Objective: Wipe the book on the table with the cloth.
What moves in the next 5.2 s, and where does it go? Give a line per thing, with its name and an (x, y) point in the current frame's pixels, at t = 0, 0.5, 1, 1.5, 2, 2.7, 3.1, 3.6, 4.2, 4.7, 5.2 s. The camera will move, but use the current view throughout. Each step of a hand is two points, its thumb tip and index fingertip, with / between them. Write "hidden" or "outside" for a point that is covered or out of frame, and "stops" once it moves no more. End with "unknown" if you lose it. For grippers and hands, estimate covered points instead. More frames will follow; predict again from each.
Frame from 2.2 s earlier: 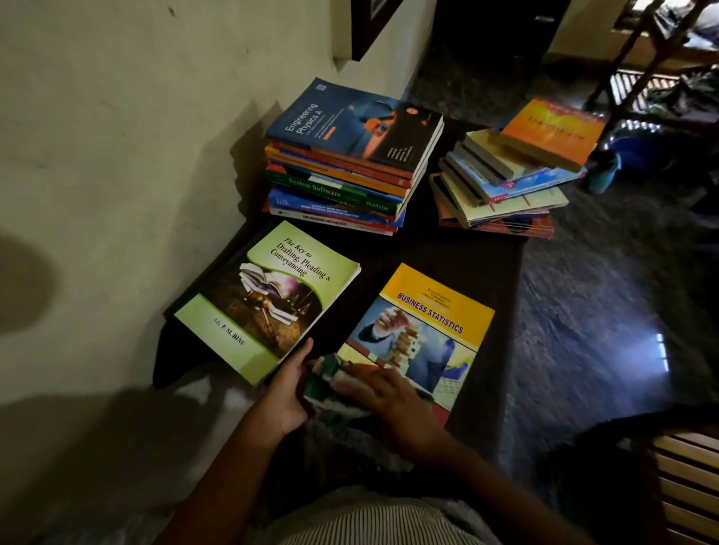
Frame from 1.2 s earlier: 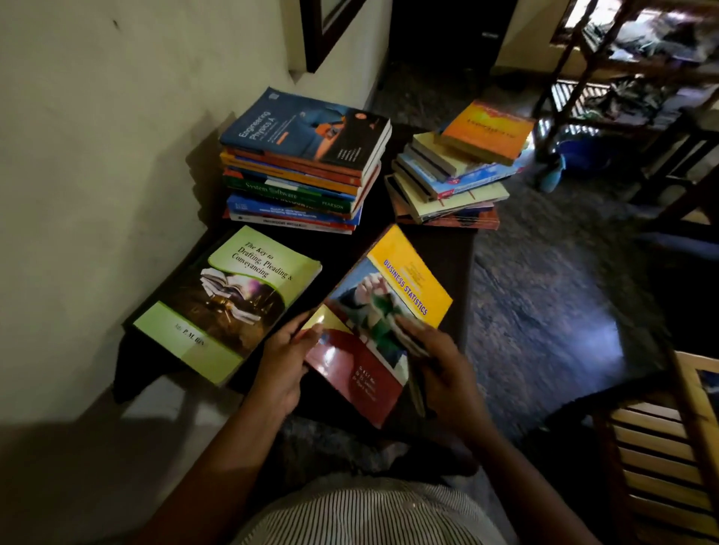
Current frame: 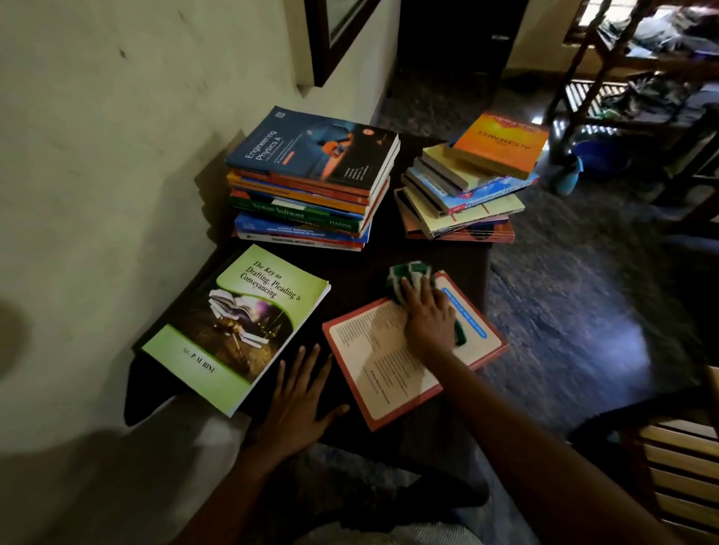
green and white cloth: (411, 283) (386, 331) (366, 392) (454, 361) (439, 304) (278, 302) (264, 306) (378, 225) (383, 224) (359, 264) (366, 283)
yellow and red Business Statistics book: (412, 346) (412, 346) (412, 346) (412, 340) (400, 310) (259, 331) (250, 325) (239, 320) stops
dark blue Engineering Physics A book: (315, 148) (315, 148) (315, 148) (315, 148) (315, 148) (315, 148) (315, 148) (311, 147) (307, 171) (380, 335) (380, 366)
left hand: (345, 394)/(323, 357) (340, 408)/(325, 360) (362, 397)/(355, 351) (402, 398)/(399, 364) (375, 349)/(382, 331) (190, 326)/(190, 324) (195, 303)/(189, 293) (325, 169)/(332, 196) (306, 208)/(300, 200) (320, 344)/(328, 340) (296, 380)/(313, 387)
right hand: (410, 305)/(408, 271) (427, 344)/(410, 309) (371, 435)/(358, 395) (469, 387)/(460, 347) (467, 340)/(450, 295) (318, 317)/(275, 295) (311, 316)/(262, 292) (411, 256)/(381, 209) (410, 251)/(382, 207) (398, 291)/(366, 254) (380, 315)/(365, 276)

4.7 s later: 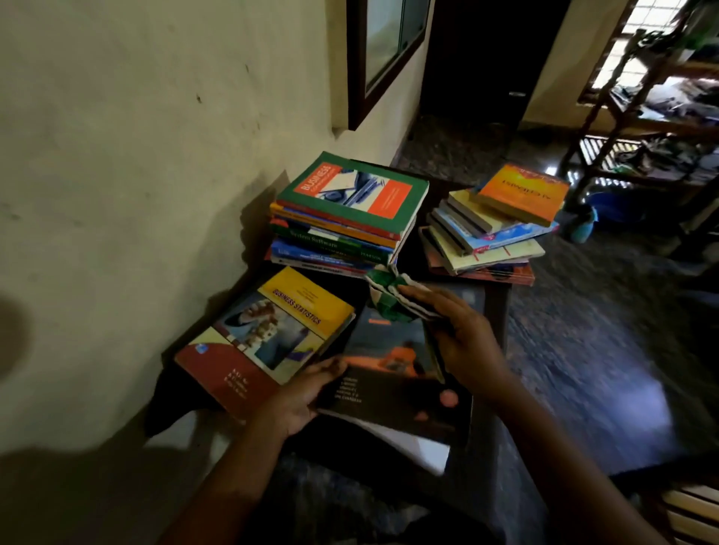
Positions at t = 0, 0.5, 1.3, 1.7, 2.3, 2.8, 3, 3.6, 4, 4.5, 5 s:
green and white cloth: (395, 294) (390, 314) (438, 329) (389, 451) (487, 354) (448, 354) (444, 316) (380, 364) (405, 390) (478, 413) (489, 383)
dark blue Engineering Physics A book: (404, 365) (402, 397) (393, 393) (401, 392) (433, 345) (421, 378) (421, 376) (421, 376) (421, 376) (429, 371) (448, 348)
left hand: (346, 369)/(353, 366) (319, 403)/(335, 412) (317, 397)/(334, 407) (335, 408)/(339, 406) (398, 383)/(413, 361) (373, 425)/(366, 384) (362, 424)/(347, 379) (352, 437)/(338, 392) (353, 441)/(342, 397) (428, 444)/(416, 393) (417, 373)/(423, 353)
right hand: (429, 323)/(403, 286) (402, 346)/(390, 306) (457, 365)/(439, 334) (404, 495)/(384, 460) (504, 395)/(497, 351) (466, 371)/(453, 336) (458, 340)/(451, 303) (415, 376)/(402, 341) (410, 436)/(398, 398) (495, 455)/(487, 401) (507, 424)/(502, 368)

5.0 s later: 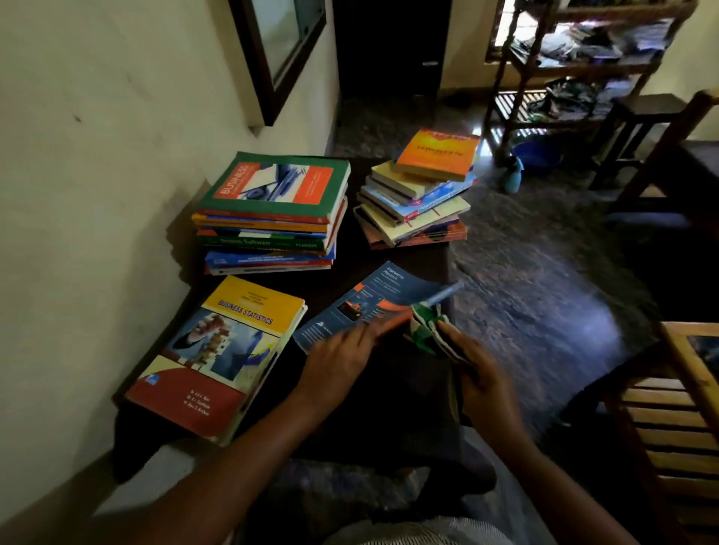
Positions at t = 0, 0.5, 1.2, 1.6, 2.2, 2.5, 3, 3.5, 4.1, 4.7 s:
green and white cloth: (433, 334) (350, 280) (303, 299) (373, 273) (365, 272) (375, 276) (354, 271) (385, 325) (344, 289) (339, 371)
dark blue Engineering Physics A book: (376, 309) (300, 320) (232, 354) (230, 348) stops
green and orange Business Communication book: (275, 184) (275, 184) (275, 184) (275, 184) (275, 184) (275, 185) (268, 224) (367, 345) (366, 351) (366, 351)
left hand: (369, 343)/(372, 324) (227, 310)/(231, 309) (218, 276)/(229, 280) (293, 197)/(274, 222) (304, 191)/(291, 225) (319, 204)/(284, 238) (266, 267)/(263, 264) (338, 387)/(337, 375) (300, 401)/(322, 404) (292, 401)/(320, 404)
right hand: (457, 366)/(439, 316) (390, 312)/(358, 262) (348, 318)/(306, 286) (402, 302)/(374, 262) (391, 300)/(368, 260) (398, 303)/(379, 266) (380, 296)/(358, 262) (409, 347)/(386, 317) (365, 305)/(343, 278) (356, 372)/(331, 361)

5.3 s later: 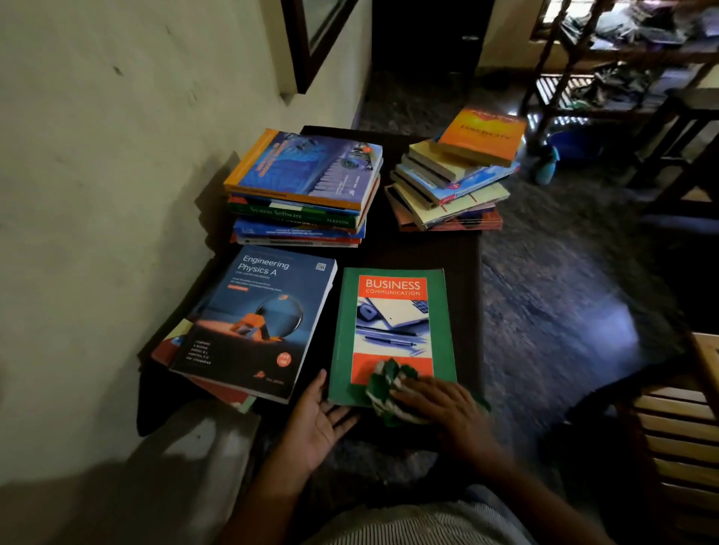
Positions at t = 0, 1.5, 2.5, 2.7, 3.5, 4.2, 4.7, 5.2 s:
green and white cloth: (394, 391) (418, 258) (385, 374) (474, 365) (466, 294) (330, 288) (398, 256) (399, 254)
green and orange Business Communication book: (393, 335) (393, 335) (393, 335) (421, 310) (412, 251) (275, 326) (266, 326) (266, 326)
left hand: (333, 378)/(346, 381) (365, 347)/(364, 326) (372, 348)/(364, 325) (433, 378)/(423, 343) (376, 266)/(380, 260) (210, 328)/(205, 321) (322, 184)/(314, 216) (322, 217)/(311, 219)
right hand: (411, 432)/(387, 390) (415, 287)/(413, 249) (410, 399)/(399, 362) (492, 392)/(485, 351) (479, 324)/(470, 283) (355, 306)/(332, 275) (419, 284)/(403, 244) (418, 282)/(406, 242)

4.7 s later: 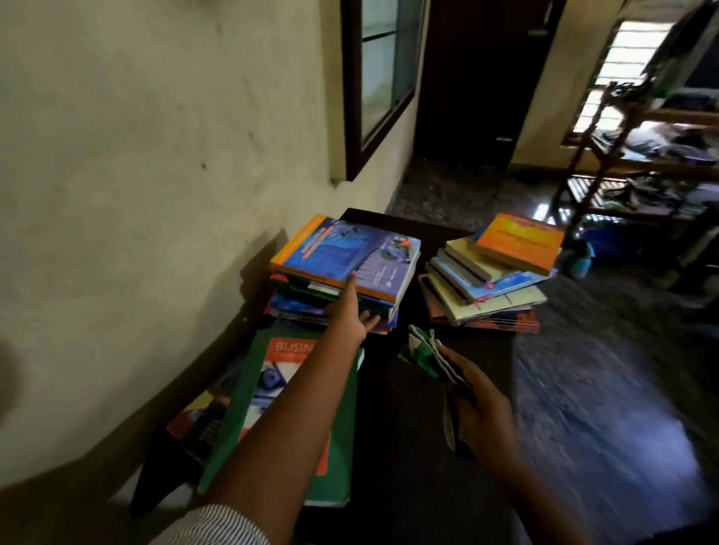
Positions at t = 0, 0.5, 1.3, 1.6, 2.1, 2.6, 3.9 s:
green and white cloth: (431, 360) (434, 360) (461, 407) (420, 353) (385, 478) (459, 380) (524, 462)
blue-purple engineering book with orange back: (347, 255) (342, 267) (451, 437) (447, 437) (447, 437) (447, 437) (443, 404)
left hand: (362, 274)/(349, 301) (357, 304)/(346, 303) (392, 457)/(390, 439) (370, 464)/(387, 470) (359, 465)/(383, 471) (372, 482)/(382, 478) (444, 501)/(464, 464)
right hand: (451, 392)/(438, 350) (451, 392)/(442, 351) (472, 433)/(463, 402) (444, 378)/(427, 344) (393, 533)/(380, 485) (473, 429)/(455, 390) (535, 496)/(526, 452)

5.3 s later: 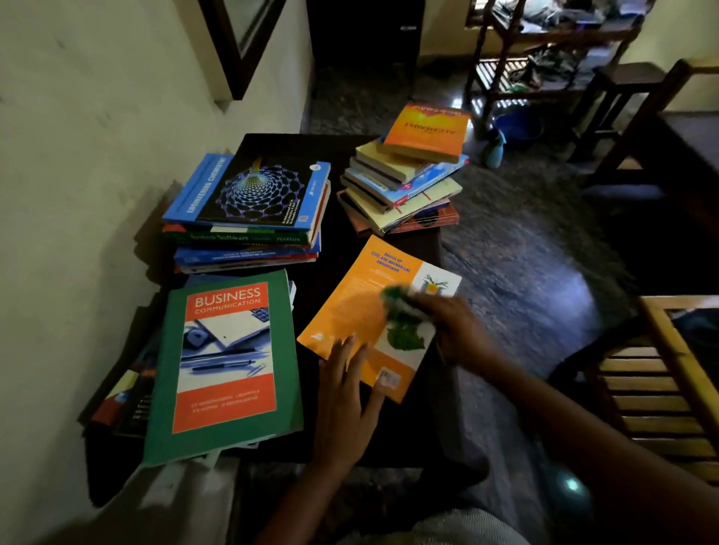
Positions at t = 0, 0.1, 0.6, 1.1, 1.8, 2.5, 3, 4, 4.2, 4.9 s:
green and white cloth: (404, 306) (429, 271) (403, 398) (465, 371) (305, 308) (363, 350) (304, 355) (393, 293) (367, 297) (375, 263)
green and orange Business Communication book: (226, 362) (226, 362) (226, 362) (226, 362) (226, 362) (226, 362) (164, 446) (146, 439) stops
blue-purple engineering book with orange back: (380, 315) (380, 315) (380, 315) (383, 308) (263, 344) (269, 357) (222, 358) (202, 349) (189, 342) (189, 342)
left hand: (382, 371)/(369, 338) (399, 373)/(381, 342) (389, 369)/(381, 337) (399, 358)/(393, 322) (199, 385)/(209, 375) (214, 454)/(241, 438) (177, 448)/(224, 432) (273, 357)/(250, 352) (230, 387)/(255, 376) (295, 212)/(295, 239)
right hand: (423, 322)/(408, 291) (447, 302)/(436, 269) (419, 437)/(400, 399) (490, 406)/(474, 357) (349, 328)/(309, 292) (345, 363)/(343, 340) (287, 372)/(291, 330) (390, 310)/(385, 262) (363, 317)/(354, 269) (375, 279)/(369, 238)

